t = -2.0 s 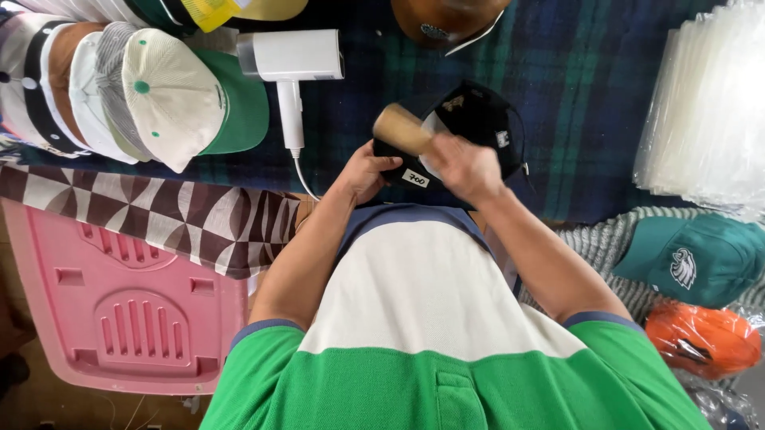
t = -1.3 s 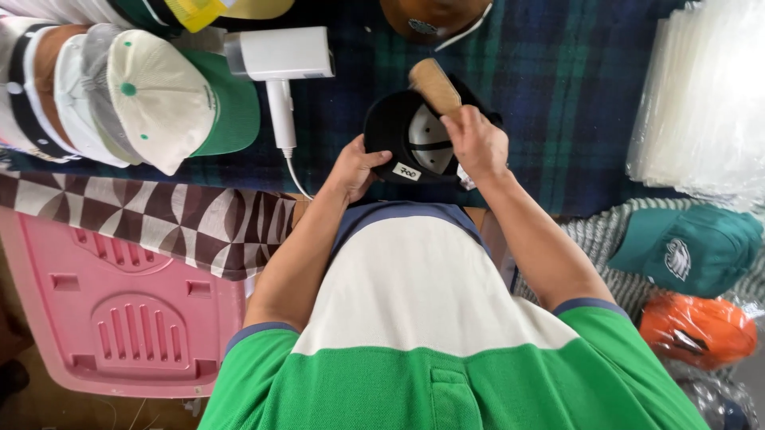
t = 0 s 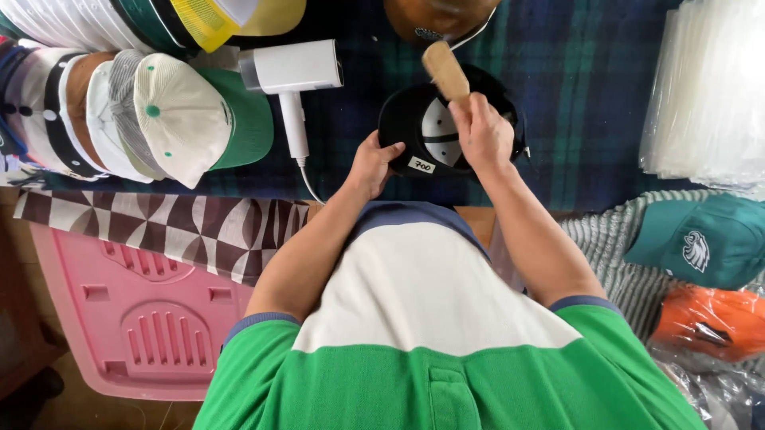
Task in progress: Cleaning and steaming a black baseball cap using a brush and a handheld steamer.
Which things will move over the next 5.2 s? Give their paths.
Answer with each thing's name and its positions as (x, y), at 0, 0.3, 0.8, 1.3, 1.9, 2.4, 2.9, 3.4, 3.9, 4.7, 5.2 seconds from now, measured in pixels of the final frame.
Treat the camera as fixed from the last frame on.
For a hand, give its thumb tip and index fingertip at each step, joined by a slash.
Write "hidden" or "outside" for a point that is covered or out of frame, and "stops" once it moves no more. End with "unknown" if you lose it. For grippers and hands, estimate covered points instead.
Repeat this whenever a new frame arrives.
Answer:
black baseball cap: (449, 122) (453, 125) (451, 123) (452, 124) (458, 122) (455, 123) (455, 119) (450, 123) (451, 127) (445, 130) (413, 101)
wooden brush: (448, 76) (455, 91) (453, 86) (456, 89) (425, 105) (445, 90) (445, 87) (460, 89) (455, 89) (456, 106) (497, 111)
left hand: (406, 145)/(402, 133) (411, 145)/(405, 132) (412, 145)/(404, 129) (412, 147)/(404, 131) (416, 149)/(409, 134) (415, 148)/(407, 130) (413, 137)/(406, 120) (411, 144)/(404, 129) (413, 145)/(405, 129) (423, 147)/(410, 139) (399, 136)/(393, 136)
right hand: (450, 106)/(469, 109) (458, 120)/(479, 126) (456, 115)/(476, 114) (462, 118)/(483, 123) (436, 128)/(461, 132) (451, 118)/(472, 125) (449, 116)/(473, 124) (461, 118)/(481, 127) (458, 116)/(481, 121) (466, 135)/(483, 128) (498, 140)/(511, 145)

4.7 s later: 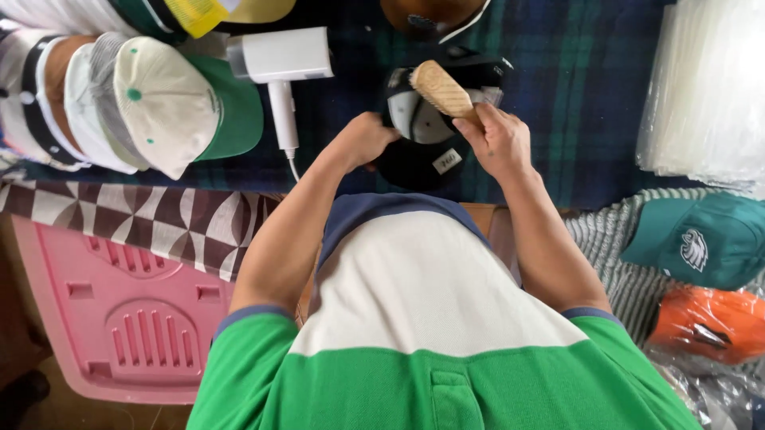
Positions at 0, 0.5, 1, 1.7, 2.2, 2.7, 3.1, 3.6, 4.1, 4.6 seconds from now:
black baseball cap: (433, 119) (401, 89) (396, 83) (422, 89) (420, 90) (424, 91) (438, 86) (416, 92) (414, 88) (412, 83)
wooden brush: (445, 94) (487, 101) (459, 125) (428, 128) (424, 109) (462, 91) (423, 112) (490, 84) (455, 119) (430, 153)
left hand: (410, 135)/(398, 129) (386, 126)/(381, 126) (393, 117)/(384, 127) (401, 146)/(399, 138) (402, 153)/(399, 147) (396, 150)/(386, 138) (398, 146)/(397, 138) (390, 147)/(382, 134) (385, 141)/(385, 135) (383, 128)/(384, 118)
right hand: (455, 124)/(472, 117) (488, 131)/(502, 136) (467, 153)/(481, 155) (440, 157)/(449, 154) (439, 137)/(442, 123) (475, 123)/(484, 100) (433, 133)/(436, 120) (495, 119)/(509, 95) (480, 145)/(480, 124) (454, 175)/(463, 161)

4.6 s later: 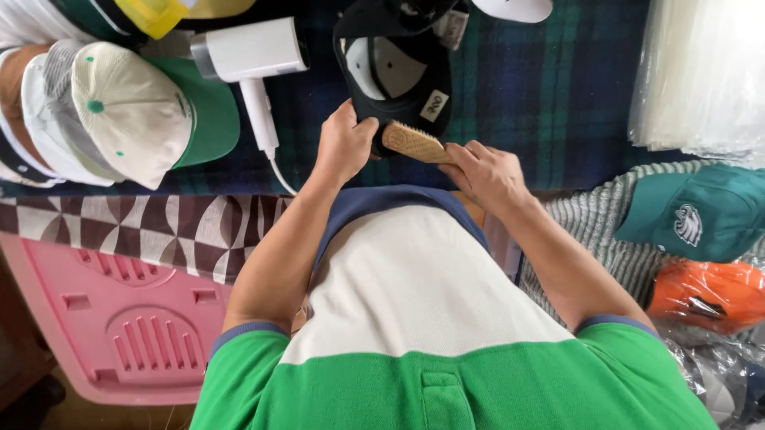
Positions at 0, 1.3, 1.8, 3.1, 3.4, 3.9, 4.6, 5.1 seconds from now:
black baseball cap: (394, 72) (387, 71) (408, 67) (403, 85) (403, 81) (415, 76) (427, 82) (423, 90)
wooden brush: (417, 145) (467, 100) (427, 107) (416, 88) (411, 97) (422, 79) (401, 90) (451, 65)
left hand: (367, 121)/(367, 110) (364, 111)/(366, 119) (379, 129)/(378, 123) (386, 133)/(382, 123) (385, 133)/(377, 120) (389, 132)/(381, 120) stops
right hand: (443, 166)/(452, 151) (474, 133)/(483, 129) (448, 136)/(461, 130) (438, 112)/(443, 106) (432, 122)/(440, 117) (434, 102)/(439, 91) (417, 111)/(421, 105) (464, 93)/(472, 82)

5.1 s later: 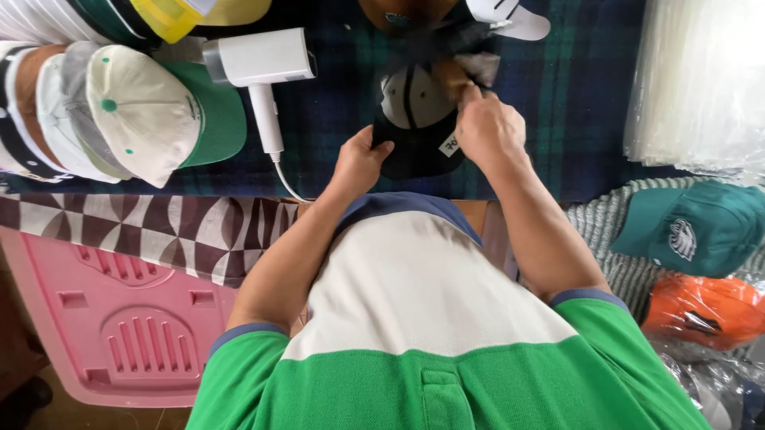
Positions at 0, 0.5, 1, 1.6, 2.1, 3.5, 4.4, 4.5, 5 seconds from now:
black baseball cap: (424, 102) (422, 93) (402, 115) (382, 102) (392, 94) (388, 66) (393, 71) (412, 64) (401, 71)
wooden brush: (452, 79) (402, 109) (443, 103) (433, 74) (419, 12) (413, 97) (443, 91) (447, 74) (407, 96)
left hand: (391, 141)/(388, 129) (389, 140)/(382, 128) (362, 107)/(352, 118) (376, 78)/(358, 77) (360, 110)/(351, 93) (331, 79)/(334, 74) (346, 82)/(351, 95) (354, 85)/(359, 97) (352, 84)/(354, 95)
right hand: (464, 106)/(472, 95) (420, 134)/(427, 127) (461, 120)/(464, 112) (453, 111)/(455, 89) (419, 54)/(412, 40) (432, 133)/(432, 117) (455, 119)/(458, 98) (457, 116)/(461, 90) (423, 134)/(427, 108)

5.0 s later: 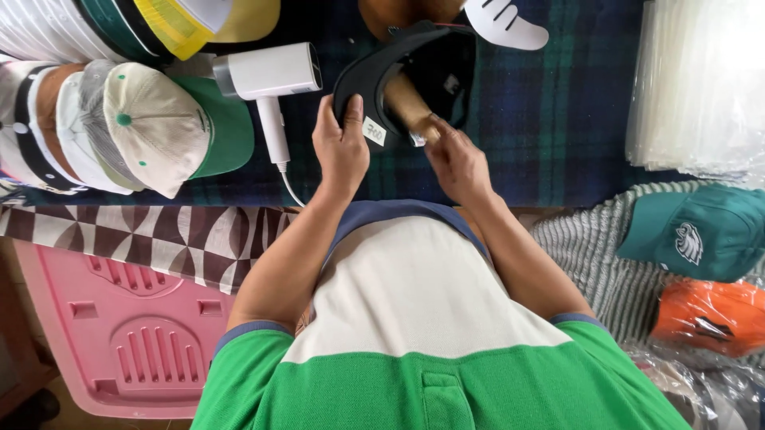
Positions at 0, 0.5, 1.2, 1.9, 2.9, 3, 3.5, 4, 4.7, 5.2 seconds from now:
black baseball cap: (404, 84) (399, 79) (387, 77) (403, 79) (399, 90) (395, 91) (377, 76) (419, 86) (428, 63) (418, 68)
wooden brush: (410, 107) (446, 97) (425, 109) (417, 115) (402, 115) (439, 107) (451, 101) (504, 5) (412, 146) (429, 102)
left hand: (357, 97)/(358, 107) (345, 91)/(350, 108) (333, 102)/(340, 113) (346, 91)/(353, 100) (351, 96)/(355, 104) (341, 92)/(346, 105) (326, 50)/(310, 68) (393, 62)/(386, 31) (383, 31)/(390, 3) (375, 23)/outside
right hand: (426, 144)/(429, 118) (458, 132)/(463, 111) (445, 146)/(445, 123) (437, 148)/(438, 127) (426, 146)/(422, 132) (453, 132)/(457, 122) (461, 138)/(491, 145) (463, 54)/(490, 62) (429, 165)/(418, 151) (458, 127)/(449, 103)

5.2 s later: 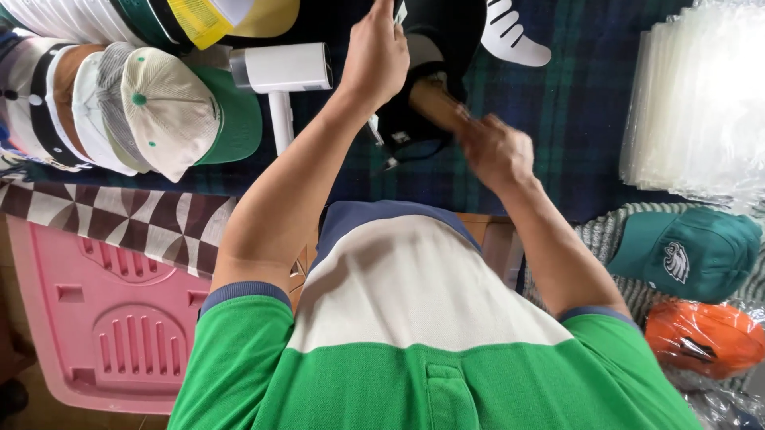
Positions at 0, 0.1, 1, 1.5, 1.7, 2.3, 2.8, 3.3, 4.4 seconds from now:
black baseball cap: (430, 72) (435, 64) (451, 67) (445, 67) (444, 72) (444, 82) (431, 74) (428, 118) (444, 106)
wooden brush: (438, 106) (420, 145) (424, 146) (438, 94) (434, 94) (433, 112) (425, 159) (493, 27) (416, 104)
left hand: (393, 26)/outside (398, 19)/outside (422, 20)/outside (411, 29)/outside (409, 33)/outside (409, 47)/(420, 8) (391, 38)/outside (381, 150)/(359, 119) (399, 141)/(398, 139)
right hand: (463, 133)/(456, 109) (450, 163)/(430, 142) (451, 164)/(434, 140) (468, 121)/(454, 94) (460, 121)/(451, 97) (458, 139)/(449, 115) (450, 173)/(438, 148) (500, 79)/(519, 75) (431, 139)/(432, 129)

